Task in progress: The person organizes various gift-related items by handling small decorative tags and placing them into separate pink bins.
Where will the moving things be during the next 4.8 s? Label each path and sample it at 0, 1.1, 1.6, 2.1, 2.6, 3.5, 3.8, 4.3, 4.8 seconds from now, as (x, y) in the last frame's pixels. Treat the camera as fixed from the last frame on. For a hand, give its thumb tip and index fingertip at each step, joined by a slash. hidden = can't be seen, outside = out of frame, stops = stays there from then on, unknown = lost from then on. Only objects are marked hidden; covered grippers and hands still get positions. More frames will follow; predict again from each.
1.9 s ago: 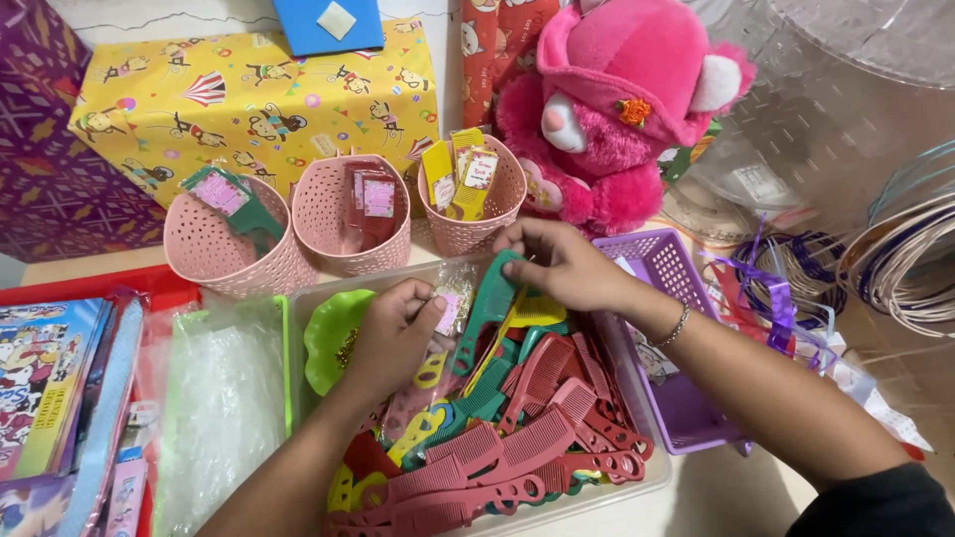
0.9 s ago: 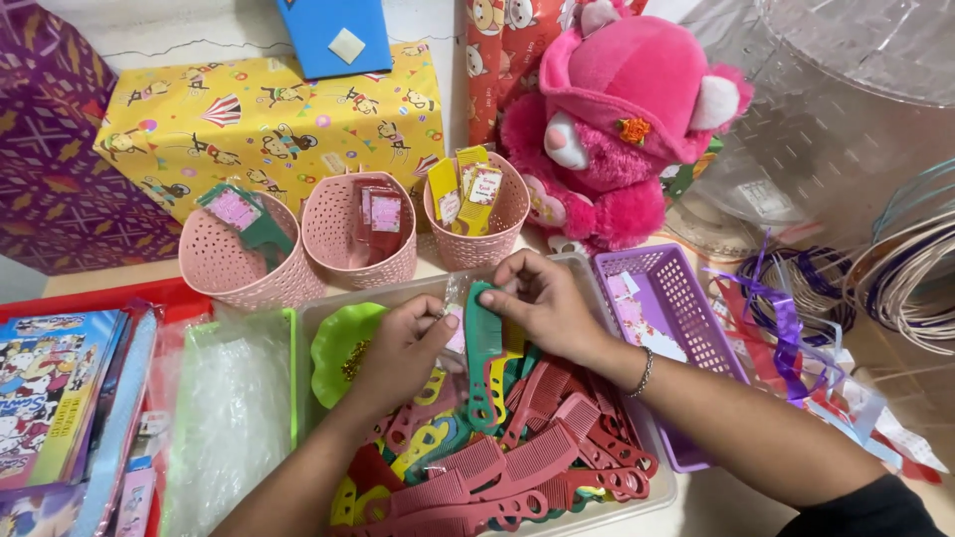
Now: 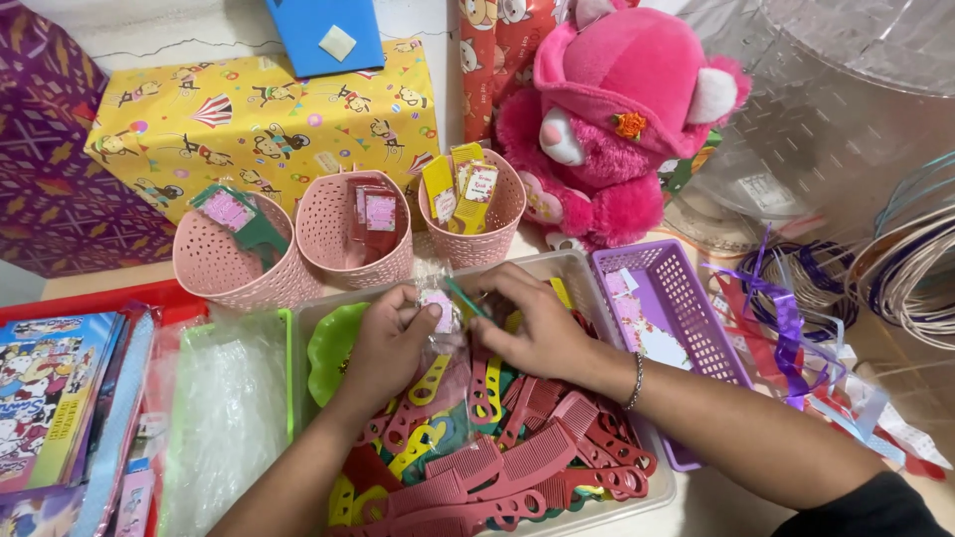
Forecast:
green plastic comb: (467, 301) (467, 290) (470, 291) (472, 302) (472, 296) (491, 317) (492, 317) (490, 307) (502, 277)
right hand: (470, 321)/(461, 288) (485, 293)/(476, 283) (489, 287)/(472, 282) (469, 335)/(472, 279) (484, 298)/(468, 291) (491, 321)/(495, 316) (491, 322)/(496, 317) (490, 310)/(496, 309) (503, 279)/(506, 264)

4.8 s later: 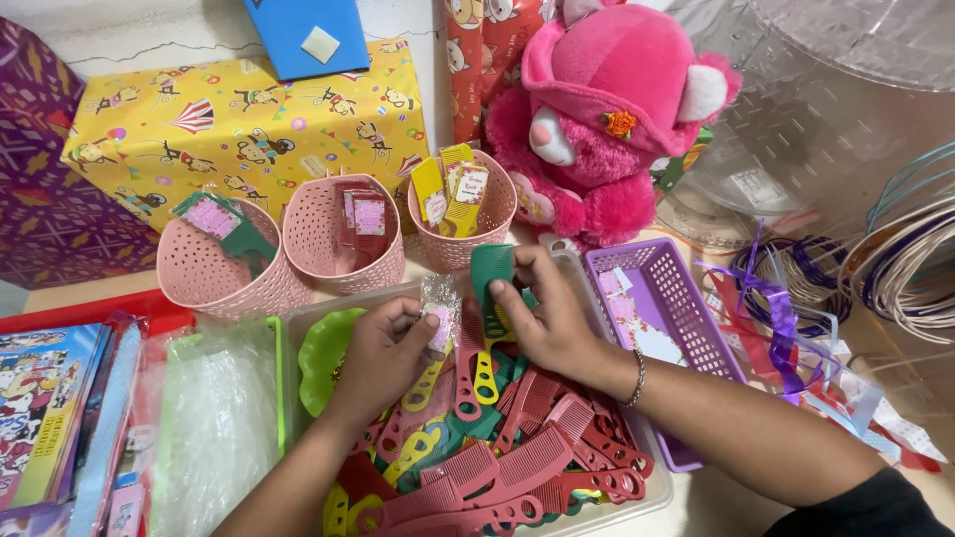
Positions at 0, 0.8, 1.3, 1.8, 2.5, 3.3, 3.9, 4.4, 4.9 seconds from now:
green plastic comb: (494, 280) (482, 286) (474, 297) (477, 300) (483, 289) (483, 281) stops
clear plastic sleeve with pink tag: (439, 334) (441, 335) (441, 338) (439, 338) (438, 327) (444, 313) (436, 309) (448, 314) (451, 321)
left hand: (436, 317)/(435, 325) (437, 317)/(437, 323) (437, 317)/(436, 326) (436, 318)/(433, 324) (431, 307)/(429, 315) (433, 297)/(433, 304) (430, 291)/(433, 301) (437, 298)/(439, 307) (446, 301)/(447, 309)
right hand: (495, 282)/(497, 268) (479, 310)/(491, 260) (471, 325)/(471, 271) (472, 326)/(472, 274) (477, 311)/(478, 264) (476, 307)/(482, 262) (476, 313)/(479, 260) (481, 298)/(473, 280) (490, 287)/(476, 279)

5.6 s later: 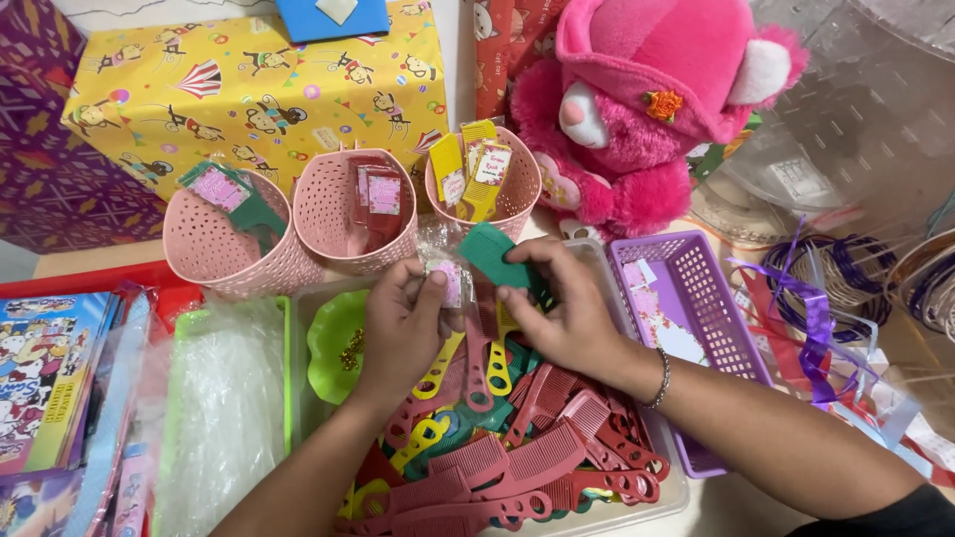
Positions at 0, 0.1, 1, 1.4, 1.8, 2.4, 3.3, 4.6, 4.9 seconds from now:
green plastic comb: (498, 258) (499, 259) (509, 249) (486, 259) (487, 264) (476, 274) (533, 252) (498, 270) (499, 274)
clear plastic sleeve with pink tag: (448, 294) (446, 294) (458, 300) (460, 301) (463, 302) (469, 307) (456, 301) stops
left hand: (440, 273)/(444, 280) (435, 270)/(437, 276) (452, 280)/(451, 292) (452, 283)/(449, 289) (452, 282)/(451, 290) (462, 278)/(467, 285) (448, 284)/(451, 289) stops
right hand: (502, 285)/(510, 250) (497, 298)/(510, 249) (527, 258)/(511, 244) (504, 291)/(504, 268) (503, 289)/(490, 266) (502, 285)/(502, 275) (552, 236)/(551, 230) (490, 284)/(483, 274) (494, 286)/(484, 268)

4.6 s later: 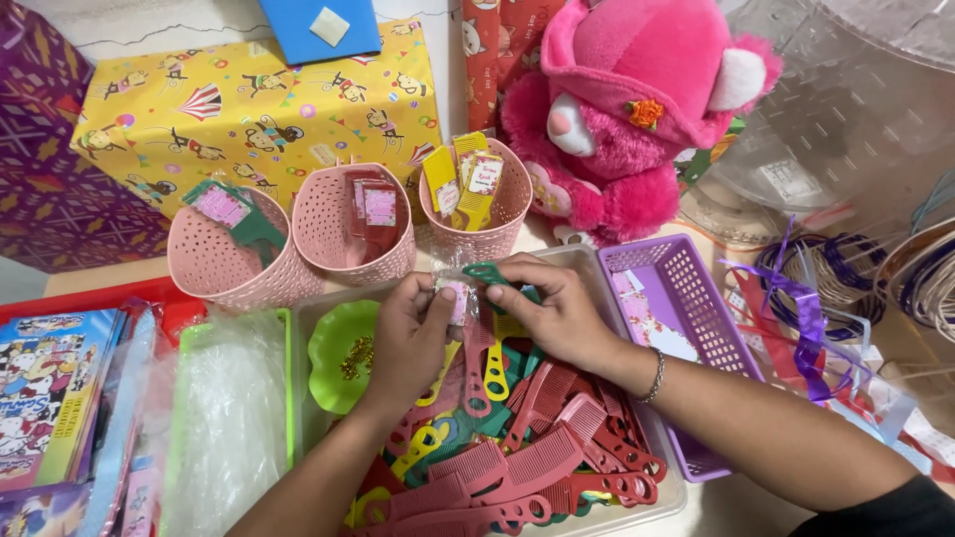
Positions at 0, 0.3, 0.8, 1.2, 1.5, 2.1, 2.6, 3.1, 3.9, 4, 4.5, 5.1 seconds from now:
green plastic comb: (489, 276) (490, 280) (500, 289) (517, 263) (509, 269) (515, 253) (554, 235) (557, 232) (548, 238) (548, 238) (536, 245) (528, 249)
clear plastic sleeve with pink tag: (455, 310) (456, 312) (455, 310) (455, 309) (460, 314) (463, 314) (473, 324) (478, 330) (483, 331) stops
left hand: (447, 289)/(448, 296) (447, 291)/(449, 297) (448, 292)/(450, 300) (448, 292)/(451, 302) (455, 295)/(456, 299) (455, 299)/(456, 306) (464, 313)/(462, 317) (469, 326)/(472, 326) (481, 329)/(479, 334) (479, 326)/(476, 331) (476, 320)/(477, 323) (488, 317)/(489, 326)
right hand: (482, 290)/(475, 280) (486, 292)/(476, 275) (491, 293)/(479, 284) (520, 255)/(507, 224) (495, 288)/(507, 256) (531, 254)/(497, 255) (557, 230)/(550, 226) (560, 225)/(555, 222) (546, 230)/(545, 232) (548, 231)/(545, 233) (530, 235)/(530, 237) (516, 241)/(521, 244)

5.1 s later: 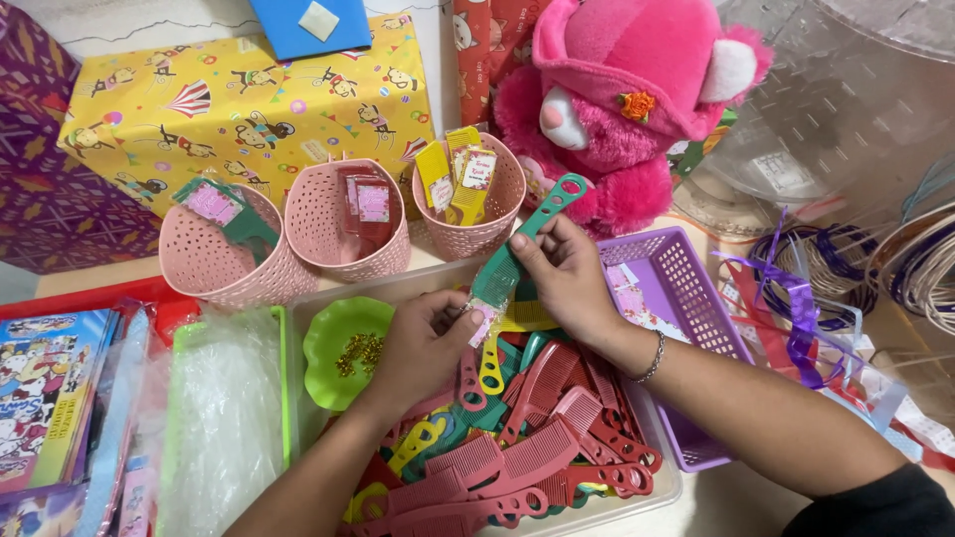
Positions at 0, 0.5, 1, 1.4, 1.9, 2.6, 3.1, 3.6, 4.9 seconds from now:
green plastic comb: (522, 243) (505, 248) (489, 249) (485, 258) (483, 255) (484, 262) (479, 291) (472, 306) (457, 312)
clear plastic sleeve with pink tag: (480, 321) (476, 314) (472, 313) (473, 316) (473, 315) (472, 320) (470, 325) (468, 327) (457, 319)
left hand: (483, 312)/(484, 320) (476, 304)/(478, 309) (472, 302)/(477, 309) (473, 302)/(479, 299) (476, 303)/(483, 301) (475, 306)/(481, 304) (475, 305)/(486, 303) (476, 307)/(483, 299) (458, 291)/(467, 286)
right hand: (509, 235)/(515, 238) (518, 239)/(509, 259) (504, 252)/(503, 243) (491, 268)/(495, 252) (491, 272)/(505, 224) (490, 280)/(528, 184) (494, 269)/(510, 213) (500, 257)/(501, 237) (480, 290)/(478, 285)

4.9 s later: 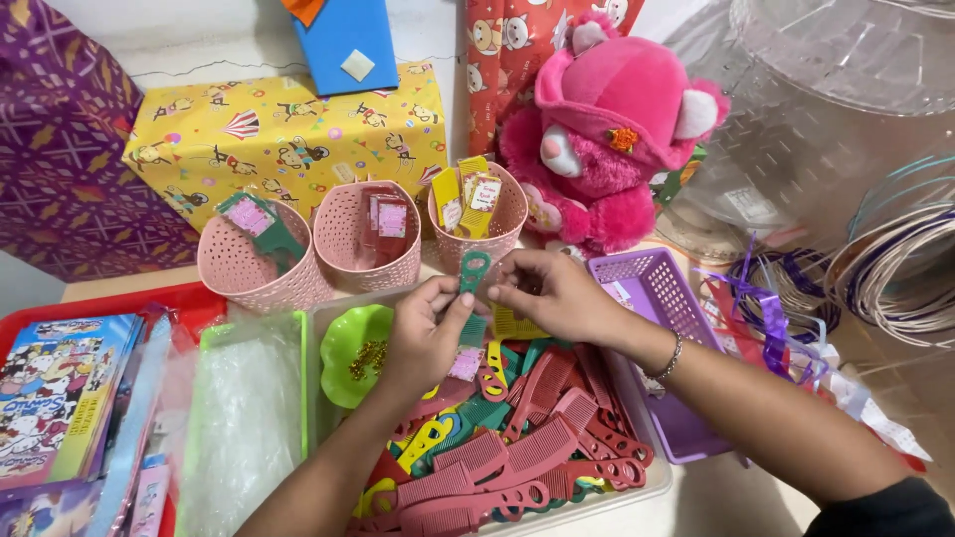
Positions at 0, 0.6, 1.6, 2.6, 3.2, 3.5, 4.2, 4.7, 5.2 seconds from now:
green plastic comb: (472, 310) (468, 310) (479, 308) (481, 303) (481, 321) (479, 324) (499, 333) (504, 334) (479, 343)
clear plastic sleeve with pink tag: (472, 316) (469, 305) (479, 304) (481, 296) (481, 314) (479, 314) (493, 321) (498, 323) (479, 331)
left hand: (472, 291)/(480, 289) (458, 286)/(470, 285) (469, 278)/(456, 269) (479, 278)/(487, 274) (470, 271)/(483, 296) (470, 270)/(482, 283) (457, 273)/(475, 272) (472, 277)/(474, 271) (475, 275)/(480, 283)
right hand: (493, 290)/(491, 286) (476, 268)/(470, 270) (488, 268)/(483, 273) (493, 266)/(484, 273) (488, 267)/(483, 265) (493, 266)/(488, 254) (498, 261)/(501, 259) (497, 262)/(500, 261) (485, 276)/(485, 273)

